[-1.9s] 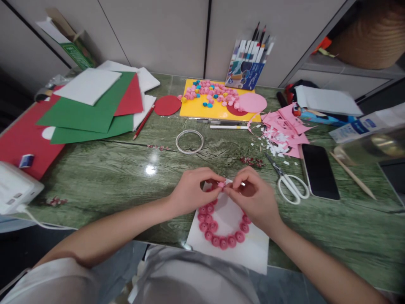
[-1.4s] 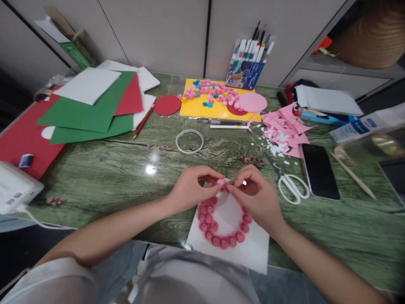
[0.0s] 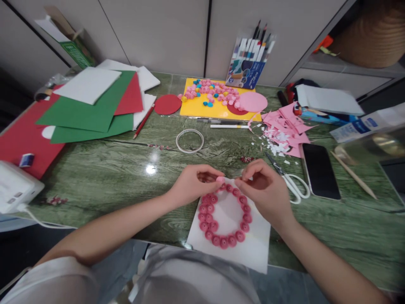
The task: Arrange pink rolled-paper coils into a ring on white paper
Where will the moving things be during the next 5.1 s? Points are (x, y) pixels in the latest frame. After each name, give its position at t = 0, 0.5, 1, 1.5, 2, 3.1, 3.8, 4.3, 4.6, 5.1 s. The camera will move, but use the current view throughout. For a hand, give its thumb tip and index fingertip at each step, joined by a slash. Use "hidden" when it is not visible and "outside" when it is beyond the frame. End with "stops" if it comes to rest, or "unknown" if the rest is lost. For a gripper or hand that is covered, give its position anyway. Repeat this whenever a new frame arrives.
pink rolled-paper coil: (220, 180) (221, 181) (220, 178) (221, 179) (222, 180) (221, 192) stops
left hand: (224, 183)/(224, 178) (224, 184)/(227, 177) (219, 183)/(227, 169) (217, 188)/(234, 176) (223, 184)/(226, 168) (206, 207)/(213, 204) (197, 218)/(204, 211) (199, 215)/(209, 206) (200, 209)/(209, 201) (201, 206)/(208, 202)
right hand: (237, 179)/(246, 181) (284, 144)/(282, 142) (265, 152)/(265, 152) (228, 184)/(229, 188) (230, 181)/(228, 183) (227, 193)/(223, 193) (227, 195)/(221, 194) (224, 193)/(218, 192) (225, 193)/(220, 193) (224, 197)/(218, 195)

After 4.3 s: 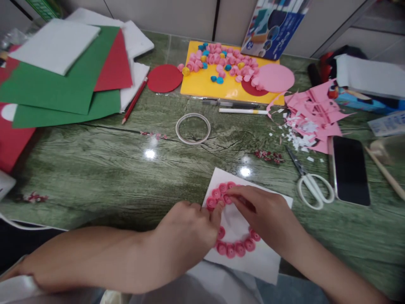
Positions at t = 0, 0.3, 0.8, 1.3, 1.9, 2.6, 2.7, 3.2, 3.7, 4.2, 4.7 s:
left hand: (203, 223)/(215, 211) (205, 216)/(216, 205) (206, 213)/(214, 206) (203, 203)/(211, 199) (201, 203)/(210, 197) (202, 203)/(210, 198) (203, 203)/(210, 199) (202, 203)/(210, 197) (207, 213)/(218, 204) stops
right hand: (235, 198)/(227, 195) (236, 198)/(229, 196) (234, 202)/(227, 199) stops

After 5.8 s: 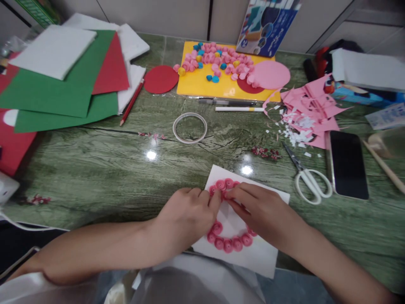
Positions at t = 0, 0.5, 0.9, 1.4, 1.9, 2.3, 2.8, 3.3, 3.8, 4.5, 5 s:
left hand: (205, 203)/(216, 193) (222, 189)/(218, 188) (224, 186)/(220, 187) (222, 185)/(222, 184) (223, 184)/(223, 185) (222, 183)/(225, 185) (222, 186)/(224, 185) (231, 192)/(227, 183) (230, 195)/(224, 176) (229, 174)/(222, 173) (201, 153)/(200, 147)
right hand: (234, 202)/(226, 199) (244, 193)/(239, 193) (239, 198)/(236, 199) (238, 203)/(229, 201) (237, 202)/(226, 198) (238, 201)/(225, 197) (243, 201)/(232, 201) (239, 184)/(234, 176) (248, 167)/(241, 164) (246, 167)/(242, 164) (225, 192)/(231, 176)

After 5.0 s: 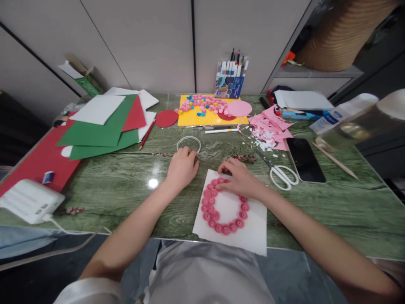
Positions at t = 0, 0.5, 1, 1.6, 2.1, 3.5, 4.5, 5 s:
thin white tape roll: (189, 145) (190, 145) (212, 154) (207, 156) (207, 157) (207, 161) (182, 148) (182, 148)
small piece of white tape: hidden hidden hidden hidden hidden (236, 161) (224, 152) (230, 145)
left hand: (197, 161)/(197, 158) (194, 154)/(192, 153) (216, 162)/(213, 164) (221, 170)/(216, 168) (220, 170)/(216, 169) (217, 173)/(213, 176) (203, 148)/(205, 145) (202, 108)/(202, 105)
right hand: (218, 187)/(220, 175) (217, 187)/(220, 175) (234, 161)/(229, 153) (232, 166)/(227, 161) (232, 168)/(227, 164) (237, 160)/(236, 162) (230, 167)/(225, 153) (234, 163)/(229, 147)

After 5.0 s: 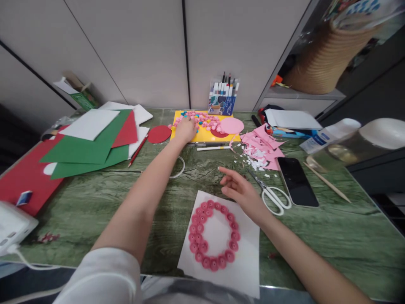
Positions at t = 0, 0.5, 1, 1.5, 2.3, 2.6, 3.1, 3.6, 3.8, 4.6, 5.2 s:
pink rolled-paper coil: (170, 126) (184, 129) (202, 132) (208, 187) (201, 190) (201, 189) (201, 190) (201, 191) (201, 191) (199, 191) (197, 190)
small piece of white tape: (219, 168) (218, 167) (221, 167) (219, 186) hidden hidden hidden hidden hidden hidden hidden
left hand: (195, 125)/(195, 123) (177, 127)/(176, 126) (202, 137)/(203, 135) (211, 186)/(214, 180) (211, 191)/(212, 182) stops
right hand: (223, 189)/(219, 170) (223, 188)/(219, 170) (225, 185)/(221, 170) (222, 189)/(220, 189) (218, 193)/(211, 189) (220, 195)/(210, 189) (220, 195)/(210, 190) (223, 196)/(210, 191) (224, 196)/(211, 191) (221, 195)/(210, 189) (218, 197)/(209, 192)

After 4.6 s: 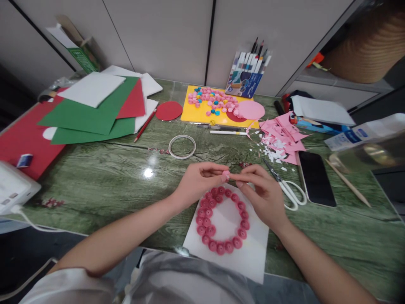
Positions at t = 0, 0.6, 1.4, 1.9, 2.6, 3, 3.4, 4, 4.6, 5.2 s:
pink rolled-paper coil: (227, 174) (225, 172) (225, 173) (225, 175) (223, 175) (225, 180) (226, 182) (227, 180) (222, 183) (222, 177)
left hand: (230, 177)/(230, 169) (229, 175)/(228, 168) (229, 176)/(229, 168) (229, 177)/(229, 170) (227, 177)/(227, 170) (229, 183)/(229, 172) (232, 186)/(231, 174) (230, 186)/(231, 176) (228, 185)/(228, 166) (227, 177)/(225, 167)
right hand: (239, 182)/(229, 175) (236, 184)/(227, 177) (241, 183)/(228, 175) (242, 185)/(229, 175) (239, 187)/(226, 178) (239, 187)/(227, 181) (240, 187)/(230, 185) (247, 180)/(239, 178) stops

